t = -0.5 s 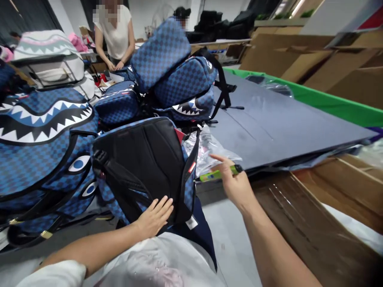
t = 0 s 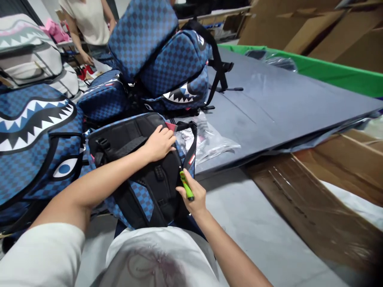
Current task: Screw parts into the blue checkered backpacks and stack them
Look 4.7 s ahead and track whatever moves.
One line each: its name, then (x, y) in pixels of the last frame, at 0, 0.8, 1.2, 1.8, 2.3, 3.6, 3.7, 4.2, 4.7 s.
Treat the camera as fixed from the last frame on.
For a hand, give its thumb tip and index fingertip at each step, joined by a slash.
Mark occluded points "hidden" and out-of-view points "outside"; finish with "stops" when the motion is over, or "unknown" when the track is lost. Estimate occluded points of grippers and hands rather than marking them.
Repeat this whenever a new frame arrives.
blue checkered shark backpack: (141, 171) (137, 165) (136, 162) (129, 159) (128, 159) (111, 162) (113, 168) (150, 199) (154, 193)
green electric screwdriver: (187, 187) (181, 162) (192, 152) (191, 151) (188, 150) (222, 172) (231, 199) (168, 183) (176, 180)
left hand: (175, 149)/(171, 143) (161, 154)/(160, 148) (160, 152)/(156, 146) (161, 155)/(162, 157) (162, 154)/(162, 157) (160, 173)/(150, 170) (157, 187)/(148, 180) (144, 161)/(146, 135) (154, 168)/(157, 131)
right hand: (178, 187)/(183, 171) (173, 156)/(177, 152) (181, 148)/(179, 152) (178, 148)/(178, 154) (176, 148)/(177, 154) (193, 163)/(189, 147) (180, 177)/(174, 156) (157, 177)/(148, 169) (164, 181)/(160, 165)

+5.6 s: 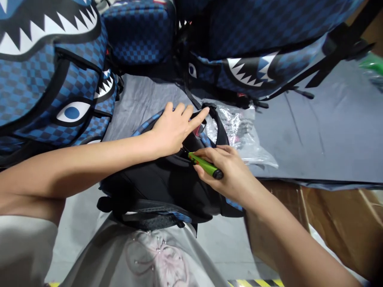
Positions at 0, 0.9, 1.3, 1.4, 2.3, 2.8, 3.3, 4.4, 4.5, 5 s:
blue checkered shark backpack: (168, 175) (164, 171) (163, 168) (163, 167) (175, 180) (181, 182) (171, 179) (163, 171) stops
green electric screwdriver: (205, 165) (195, 161) (196, 161) (196, 161) (174, 161) (175, 159) (172, 156) (167, 151) stops
left hand: (182, 141)/(208, 108) (187, 142)/(207, 110) (189, 143)/(207, 110) (189, 143)/(207, 110) (152, 148)/(179, 97) (145, 134)/(169, 101) (147, 132)/(160, 99) stops
right hand: (196, 165)/(192, 157) (191, 160)/(182, 155) (190, 159)/(181, 154) (190, 160)/(181, 153) (167, 158)/(163, 149) (167, 156)/(162, 148) (161, 152)/(157, 145) stops

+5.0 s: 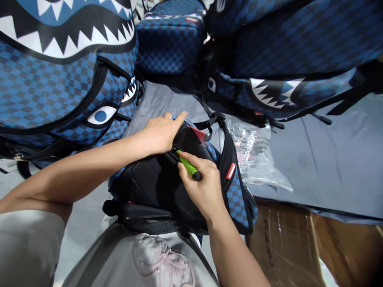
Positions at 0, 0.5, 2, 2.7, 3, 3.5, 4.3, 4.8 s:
blue checkered shark backpack: (178, 182) (178, 180) (219, 198) (214, 192) (213, 195) (210, 201) (186, 191) (185, 190)
green electric screwdriver: (189, 165) (184, 162) (280, 192) (242, 176) (257, 182) (310, 208) (191, 153) (183, 160)
left hand: (169, 141)/(183, 113) (169, 141)/(183, 113) (175, 132)/(180, 111) (167, 134)/(175, 109) (169, 133)/(177, 109) (171, 137)/(182, 110) (157, 155)/(158, 122) (158, 155)/(159, 123)
right hand: (180, 163)/(177, 153) (179, 161)/(174, 152) (279, 191)/(275, 180) (240, 175)/(240, 170) (248, 180)/(241, 177) (286, 181)/(276, 183) (195, 156)/(184, 156) (189, 157)/(182, 158)

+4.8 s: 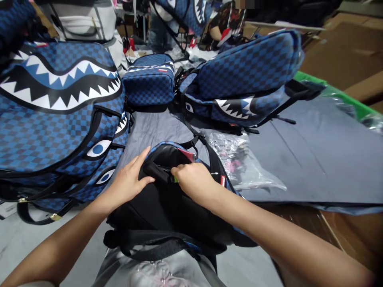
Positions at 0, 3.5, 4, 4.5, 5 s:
blue checkered shark backpack: (174, 203) (143, 53) stops
blue checkered shark backpack: (60, 108) (160, 216) (169, 191) (173, 179) (177, 174)
green electric screwdriver: (176, 177) hidden (212, 204) (187, 207) (235, 191)
left hand: (152, 176)/(150, 148) (159, 245)/(165, 214) (193, 178)/(196, 168) (206, 161)/(194, 154) (199, 170)/(198, 156)

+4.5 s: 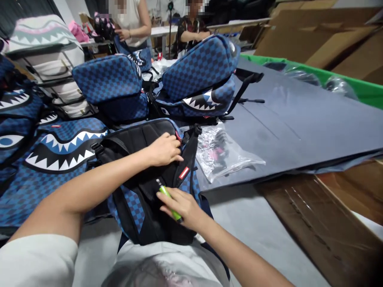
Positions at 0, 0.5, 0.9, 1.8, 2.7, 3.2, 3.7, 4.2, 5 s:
blue checkered shark backpack: (150, 179) (150, 175) (147, 175) (146, 176) (144, 174) (146, 175) (150, 178) (159, 178) (181, 217)
green electric screwdriver: (169, 202) (208, 176) (203, 168) (197, 163) (197, 160) (195, 161) (195, 161) (241, 223) (189, 201)
left hand: (181, 157)/(171, 153) (179, 167)/(175, 154) (177, 168)/(175, 166) (177, 167)/(174, 166) (176, 166)/(173, 166) (174, 166)/(172, 166) (173, 168)/(171, 162) (192, 194)/(179, 188) (169, 169)/(181, 141)
right hand: (167, 209)/(160, 196) (195, 171)/(196, 168) (190, 162)/(189, 167) (186, 159)/(186, 163) (184, 157)/(184, 163) (185, 157)/(183, 163) (184, 158)/(182, 162) (208, 204)/(208, 192) (178, 195)/(175, 191)

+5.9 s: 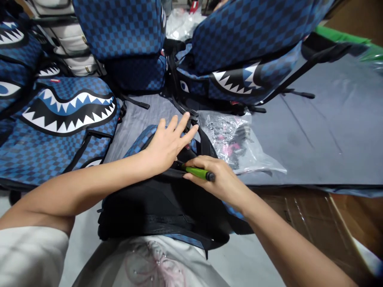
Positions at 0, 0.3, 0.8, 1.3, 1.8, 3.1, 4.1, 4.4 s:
blue checkered shark backpack: (165, 195) (163, 192) (163, 191) (165, 189) (168, 190) (169, 191) (184, 198) (189, 198)
green electric screwdriver: (199, 173) (197, 173) (193, 172) (196, 170) (193, 174) (193, 172) (182, 175) (182, 175)
left hand: (177, 154)/(196, 126) (177, 148)/(194, 126) (178, 149)/(194, 125) (178, 149)/(194, 125) (179, 150)/(195, 126) (178, 148)/(193, 126) (155, 163)/(186, 125) (151, 153)/(183, 124)
right hand: (185, 175)/(184, 169) (188, 172)/(181, 165) (187, 172)/(178, 164) (187, 169)/(179, 164) (184, 165)/(180, 165) (187, 164)/(182, 166) (173, 168)/(168, 165) (175, 170)/(170, 166)

